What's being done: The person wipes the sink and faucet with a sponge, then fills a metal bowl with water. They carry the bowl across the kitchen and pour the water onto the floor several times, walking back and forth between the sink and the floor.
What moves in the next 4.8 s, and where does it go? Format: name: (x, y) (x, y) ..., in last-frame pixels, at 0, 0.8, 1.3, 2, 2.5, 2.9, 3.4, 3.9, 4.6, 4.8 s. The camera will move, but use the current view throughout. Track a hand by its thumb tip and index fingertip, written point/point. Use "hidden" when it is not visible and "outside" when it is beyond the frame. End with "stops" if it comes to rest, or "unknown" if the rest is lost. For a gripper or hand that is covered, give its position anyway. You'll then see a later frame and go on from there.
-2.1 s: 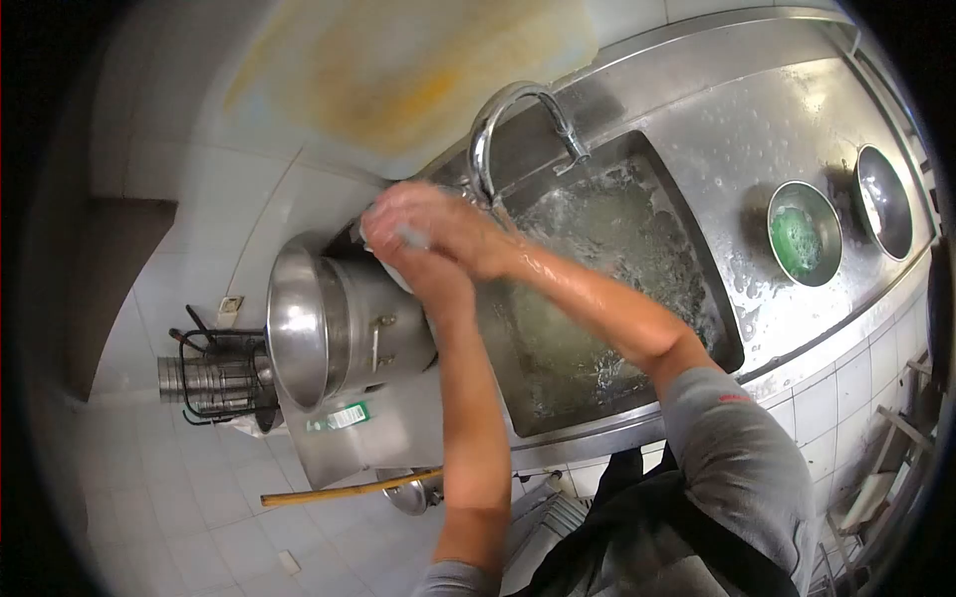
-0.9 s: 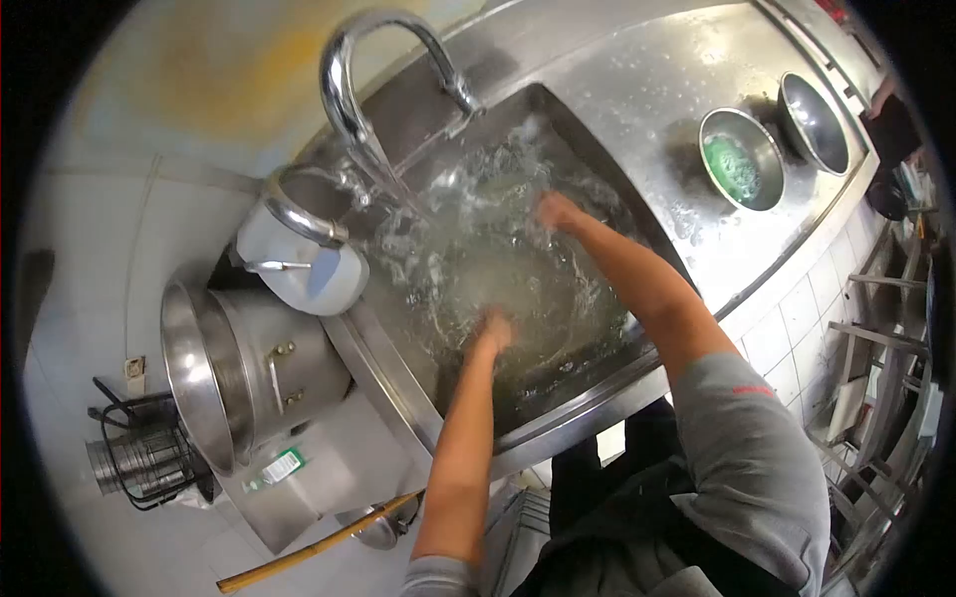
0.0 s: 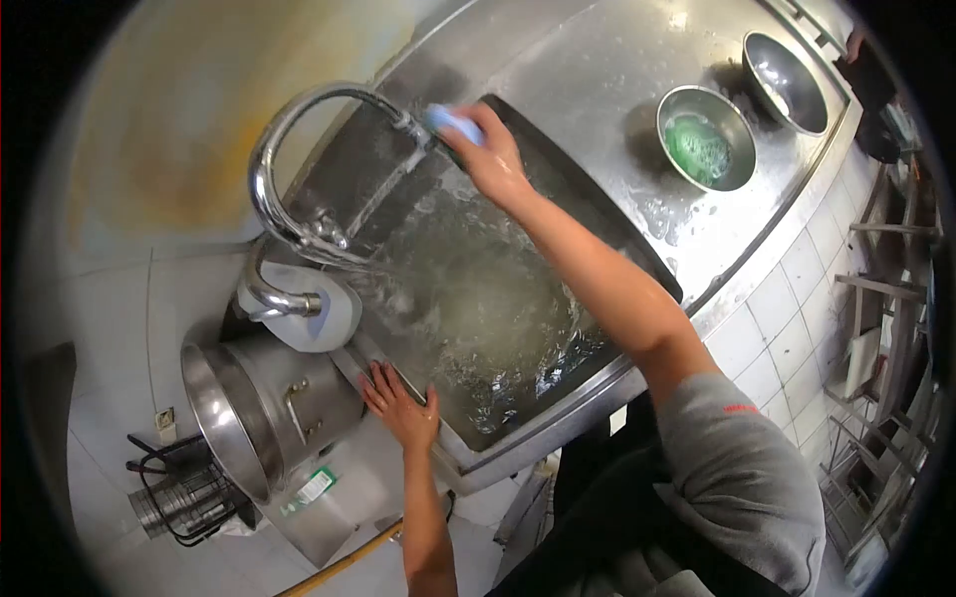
blue and green sponge: (453, 125) (404, 138) (379, 146) (292, 183) (413, 38) (440, 67) (359, 78) (403, 91) (458, 223) (476, 252)
right hand: (446, 146)/(449, 134) (472, 272)/(485, 246) (364, 174)/(365, 161) (313, 204)/(297, 181) (443, 58)/(431, 37) (465, 57)/(456, 40) (397, 85)/(373, 79) (441, 85)/(404, 92) (451, 187)/(443, 171) (464, 222)/(472, 203)

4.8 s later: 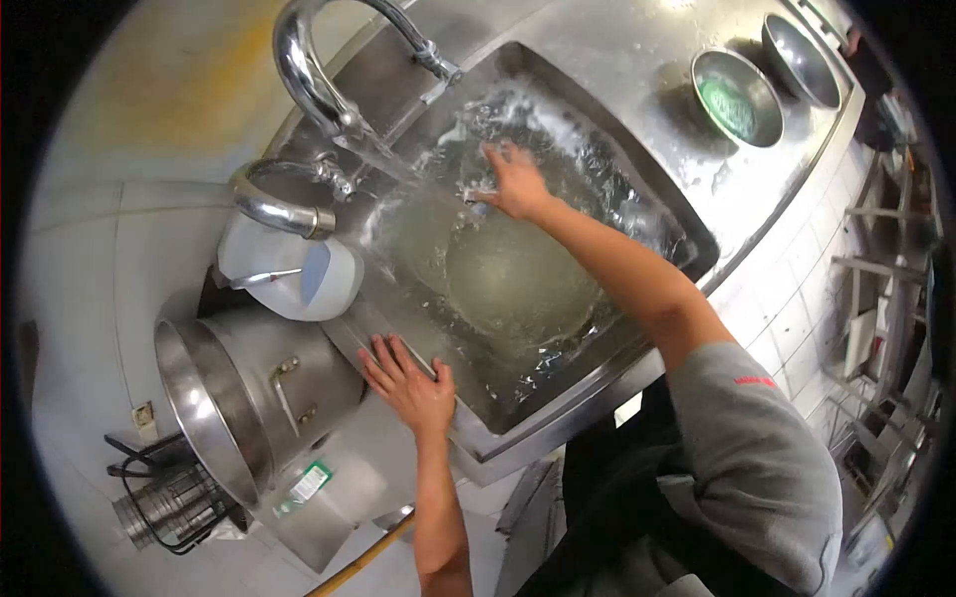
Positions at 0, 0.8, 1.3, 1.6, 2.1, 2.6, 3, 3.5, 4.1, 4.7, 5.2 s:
blue and green sponge: (504, 200) (539, 294) (389, 51) (385, 42) (395, 138) (384, 55) (400, 29) (395, 102) (479, 43) (439, 135) (414, 205)
left hand: (429, 360)/(390, 333) (438, 359)/(394, 330) (439, 361)/(396, 331) (441, 363)/(396, 333) (442, 361)/(396, 331) (450, 370)/(397, 344) (439, 364)/(396, 335) (443, 360)/(397, 328) (440, 361)/(394, 331) stops
right hand: (480, 175)/(490, 155) (516, 293)/(520, 285) (376, 96)/(400, 46) (367, 97)/(386, 45) (394, 167)/(408, 119) (341, 105)/(386, 65) (330, 96)/(380, 49) (377, 140)/(401, 100) (452, 84)/(472, 41) (381, 188)/(363, 176) (417, 218)/(421, 198)

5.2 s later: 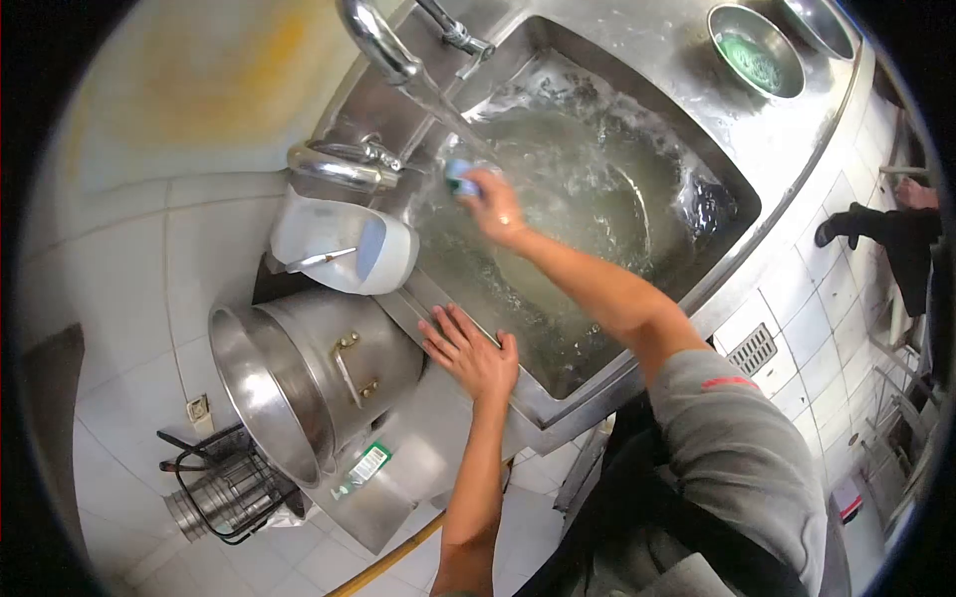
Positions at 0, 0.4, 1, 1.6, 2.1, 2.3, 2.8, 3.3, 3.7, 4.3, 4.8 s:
blue and green sponge: (462, 179) (404, 192) (489, 155) (323, 193) (305, 171) (299, 190) (465, 213) (352, 92) (331, 106) (611, 245) (718, 188)
left hand: (498, 333)/(451, 306) (497, 332)/(451, 302) (497, 331)/(448, 303) (493, 336)/(446, 309) (499, 329)/(447, 306) (499, 329)/(450, 305) (494, 333)/(445, 307) (492, 329)/(445, 303) (491, 328)/(443, 302) (606, 249)/(571, 250) (704, 170)/(686, 137)
right hand: (466, 191)/(467, 172) (409, 201)/(409, 189) (494, 165)/(492, 153) (340, 209)/(336, 182) (317, 221)/(316, 162) (313, 224)/(297, 176) (493, 212)/(469, 201) (394, 98)/(350, 73) (367, 110)/(340, 111) (627, 243)/(618, 233) (836, 52)/(836, 39)

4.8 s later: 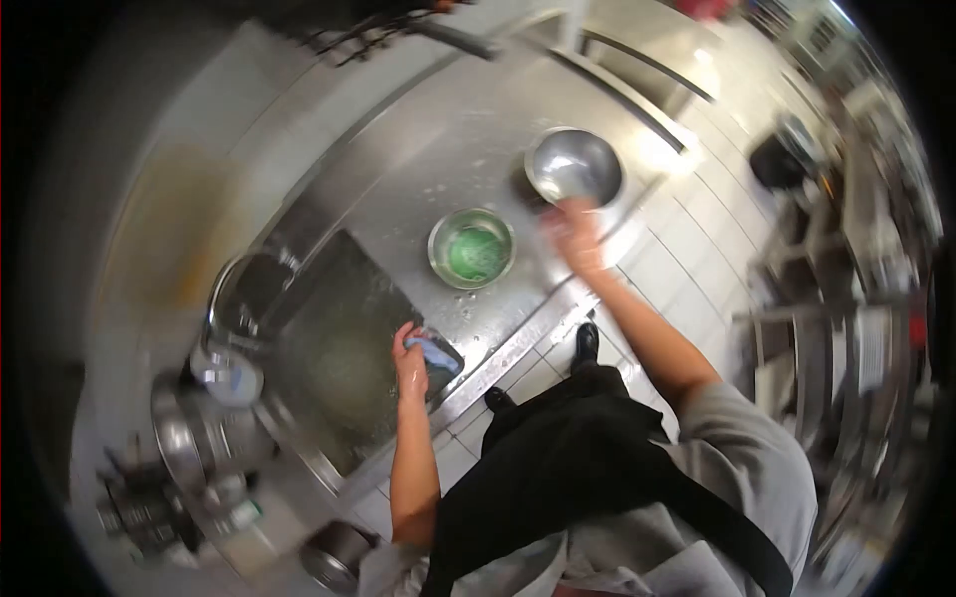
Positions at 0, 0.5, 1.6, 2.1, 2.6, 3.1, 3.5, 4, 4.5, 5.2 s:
blue and green sponge: (433, 354) (408, 418) (413, 407) (414, 406) (407, 412) (345, 285) (342, 228) (299, 242) (307, 241) (311, 219)
plain metal bowl: (574, 169) (496, 170) (322, 311) (371, 371) (362, 292) (461, 146) (473, 134) stops
left hand: (420, 343)/(412, 321) (396, 423)/(380, 412) (408, 409)/(398, 407) (410, 410)/(399, 407) (395, 412)/(378, 405) (338, 291)/(323, 294) (339, 228)/(324, 240) (300, 236)/(292, 249) (307, 244)/(305, 244) (307, 225)/(306, 227)
right hand: (548, 222)/(553, 207) (546, 167)/(533, 153) (345, 299)/(341, 289) (392, 354)/(390, 328) (388, 266)/(380, 255) (489, 128)/(483, 135) (500, 99)/(487, 85) (376, 139)/(346, 135) stops

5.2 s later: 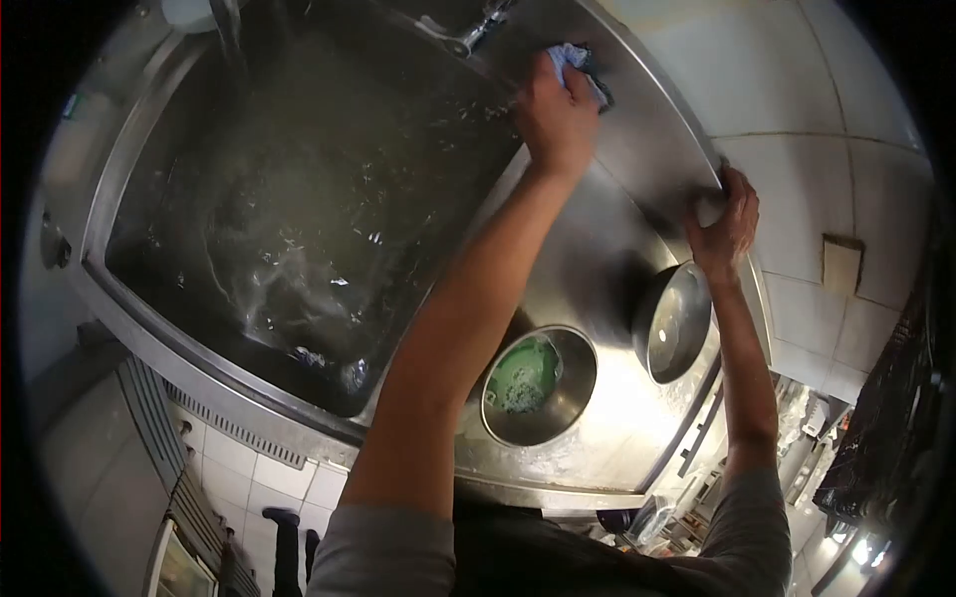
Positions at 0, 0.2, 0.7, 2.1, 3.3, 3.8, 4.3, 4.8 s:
blue and green sponge: (577, 73) (552, 94) (496, 60) (561, 119) (549, 116) (487, 65) (565, 120) (510, 102)
left hand: (568, 66)/(558, 59) (547, 96)/(536, 92) (497, 70)/(487, 65) (326, 363)/(299, 325) (320, 401)/(302, 363) (324, 399)/(307, 360) (321, 411)/(305, 372) (323, 416)/(306, 371)
right hand: (694, 202)/(726, 166) (696, 197)/(730, 160) (696, 202)/(729, 164) (585, 150)/(562, 127) (583, 138)/(537, 113) (546, 85)/(499, 62) (592, 128)/(552, 98) (551, 121)/(507, 98)

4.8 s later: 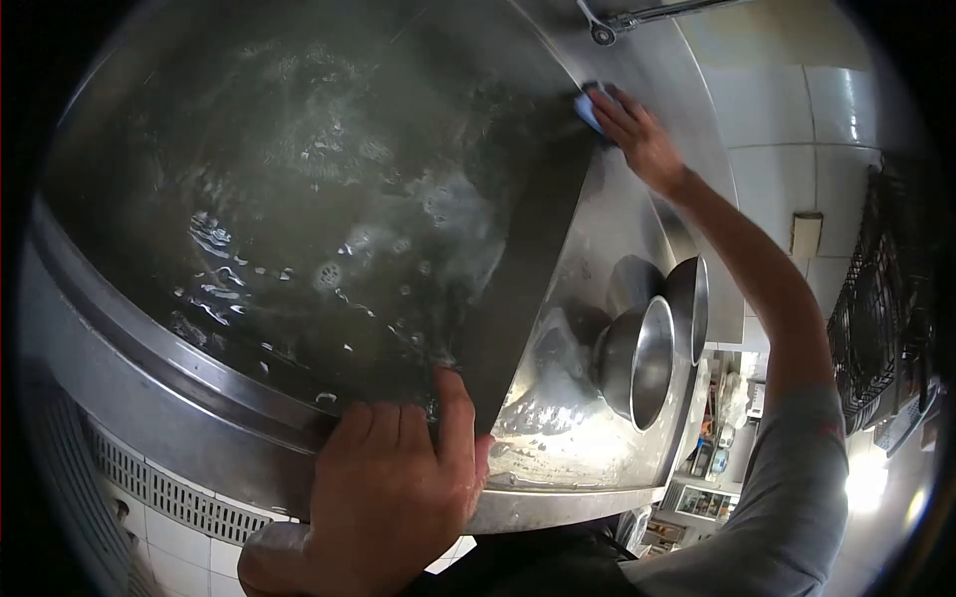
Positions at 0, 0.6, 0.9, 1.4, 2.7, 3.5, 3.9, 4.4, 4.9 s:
blue and green sponge: (593, 109) (507, 31) (585, 120) (658, 482) outside (603, 596) (598, 579) (630, 544) (635, 541)
left hand: (475, 450)/(452, 378) (471, 443)/(448, 382) (467, 437)/(441, 413) (501, 436)/(470, 420) (695, 498)/(694, 494) (664, 496)/(660, 494) (678, 499)/(674, 498) (669, 462)/(666, 457) (671, 455)/(669, 452)
right hand: (623, 132)/(597, 104) (535, 46)/(522, 32) (581, 126)/(575, 121) (670, 485)/(666, 456) outside outside/(602, 595) (601, 578)/(596, 577) (632, 546)/(630, 544) (638, 541)/(631, 542)

